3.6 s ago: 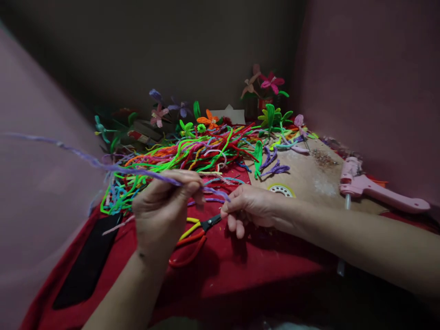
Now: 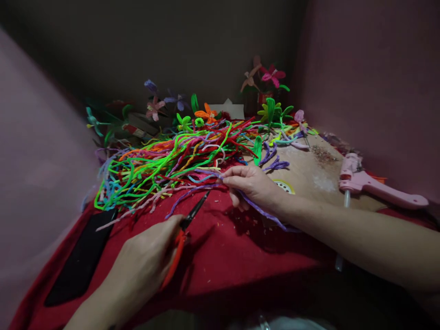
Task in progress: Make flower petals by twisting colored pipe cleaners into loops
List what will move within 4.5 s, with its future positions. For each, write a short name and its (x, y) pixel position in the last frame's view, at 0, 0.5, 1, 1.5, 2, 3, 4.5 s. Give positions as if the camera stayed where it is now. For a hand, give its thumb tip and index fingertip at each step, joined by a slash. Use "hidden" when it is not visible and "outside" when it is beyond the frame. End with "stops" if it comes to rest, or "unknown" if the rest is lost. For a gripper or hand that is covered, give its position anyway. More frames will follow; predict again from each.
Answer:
purple pipe cleaner: (250, 203) (249, 208) (250, 210) (249, 212) (249, 212) (252, 204) (256, 204)
scissors with yellow and red handles: (196, 214) (197, 208) (200, 208) (200, 208) (204, 212) (193, 204) (198, 202)
right hand: (222, 181)/(223, 184) (223, 187)/(225, 190) (223, 189)/(227, 192) (224, 188)/(228, 191) (223, 188)/(227, 190) (222, 176)/(225, 183) (220, 189)/(220, 194)

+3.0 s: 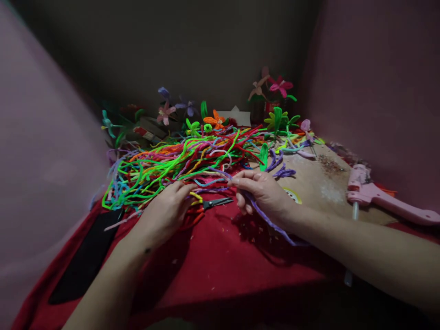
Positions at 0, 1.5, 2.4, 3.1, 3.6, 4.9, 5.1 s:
purple pipe cleaner: (260, 210) (263, 210) (264, 206) (260, 214) (259, 216) (256, 220) (255, 221)
scissors with yellow and red handles: (201, 207) (207, 206) (178, 200) (199, 203) (200, 207) stops
left hand: (203, 199)/(207, 192) (209, 202)/(207, 202) (172, 206)/(180, 194) (183, 209)/(191, 196) (185, 212)/(192, 198) (186, 216)/(190, 208) (188, 216)/(191, 211)
right hand: (231, 181)/(233, 188) (229, 193)/(227, 198) (233, 186)/(231, 189) (231, 190)/(234, 195) stops

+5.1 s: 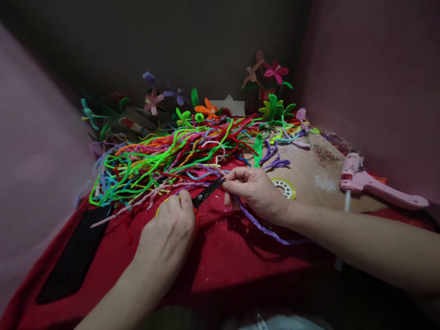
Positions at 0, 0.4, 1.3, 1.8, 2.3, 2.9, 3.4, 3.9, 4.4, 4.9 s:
purple pipe cleaner: (247, 214) (247, 214) (252, 206) (215, 192) (161, 176) (186, 128) (133, 137) (181, 153) (216, 165) (220, 176)
scissors with yellow and red handles: (195, 204) (194, 204) (192, 213) (202, 205) stops
left hand: (179, 211)/(183, 205) (178, 212)/(181, 206) (190, 215)/(192, 203) (176, 148)/(186, 159) (111, 123)/(119, 142) (165, 149)/(171, 149) (173, 149)/(181, 154) unknown
right hand: (223, 186)/(226, 190) (222, 186)/(225, 189) (222, 175)/(223, 176) (215, 199)/(213, 205) (213, 203)/(209, 211) (222, 177)/(217, 183) (215, 187)/(212, 197) (219, 171)/(212, 178) (224, 162)/(220, 173) (219, 178)/(219, 183)

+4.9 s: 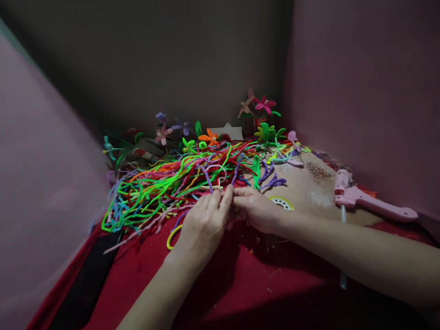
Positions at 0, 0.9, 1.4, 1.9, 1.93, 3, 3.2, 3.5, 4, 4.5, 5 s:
purple pipe cleaner: (224, 198) (217, 192) (212, 191) (212, 192) (212, 192) (209, 194) (210, 193) (211, 195) (212, 196) (212, 193) (216, 194)
left hand: (223, 207)/(230, 188) (227, 195)/(228, 197) (219, 192)/(220, 190) (222, 193)/(222, 193) (222, 192)/(222, 193) (219, 194)/(219, 192) (220, 194)/(220, 193) (220, 193)/(217, 195) (218, 192)/(217, 197) (220, 192)/(217, 198) (221, 191)/(221, 199)
right hand: (223, 200)/(224, 204) (224, 212)/(229, 216) (225, 200)/(221, 200) (223, 198)/(228, 203) (223, 198)/(228, 203) (220, 205)/(224, 215) (222, 205)/(222, 212) (221, 210)/(226, 214) (222, 210)/(225, 220) (221, 205)/(221, 212) (224, 207)/(224, 211)

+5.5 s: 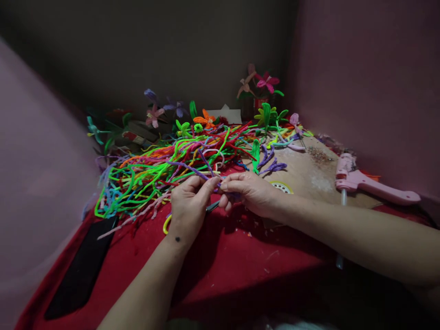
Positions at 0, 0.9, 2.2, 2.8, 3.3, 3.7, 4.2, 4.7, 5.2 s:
purple pipe cleaner: (214, 180) (214, 188) (213, 179) (210, 185) (217, 196) (219, 196) (220, 193) (223, 195) (223, 199)
left hand: (218, 180)/(217, 188) (224, 197)/(218, 202) (213, 184)/(208, 187) (211, 189)/(208, 193) (216, 195)/(214, 201) (216, 194)/(215, 202) (220, 192)/(214, 197) (221, 187)/(220, 189) (216, 188)/(217, 190)
right hand: (222, 188)/(223, 192) (226, 198)/(230, 207) (218, 192)/(218, 199) (219, 187)/(215, 189) (217, 198)/(219, 207) (219, 201)/(222, 206) (220, 196)/(223, 203) (218, 195)/(221, 202) (218, 200)/(224, 210)

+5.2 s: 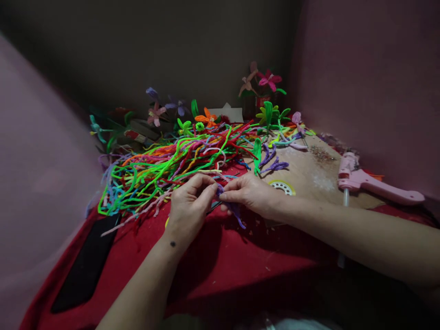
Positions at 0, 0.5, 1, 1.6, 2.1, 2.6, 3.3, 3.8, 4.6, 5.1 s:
purple pipe cleaner: (225, 197) (227, 199) (225, 201) (226, 197) (224, 196) (222, 192) (227, 200) (226, 199) (227, 195) (230, 190)
left hand: (217, 186)/(218, 189) (221, 187)/(220, 189) (220, 192)/(217, 197) (220, 188)/(215, 195) (219, 196)/(217, 195) (221, 192)/(220, 190) (222, 189)/(217, 194) (222, 187)/(219, 195) (226, 187)/(220, 193) (235, 192)/(232, 198)
right hand: (220, 198)/(225, 208) (221, 200)/(226, 210) (218, 204)/(224, 212) (220, 199)/(226, 206) (222, 199)/(227, 207) (223, 197)/(227, 203) (220, 199)/(223, 204) (221, 202)/(224, 209) (219, 190)/(223, 192) (223, 186)/(226, 188)

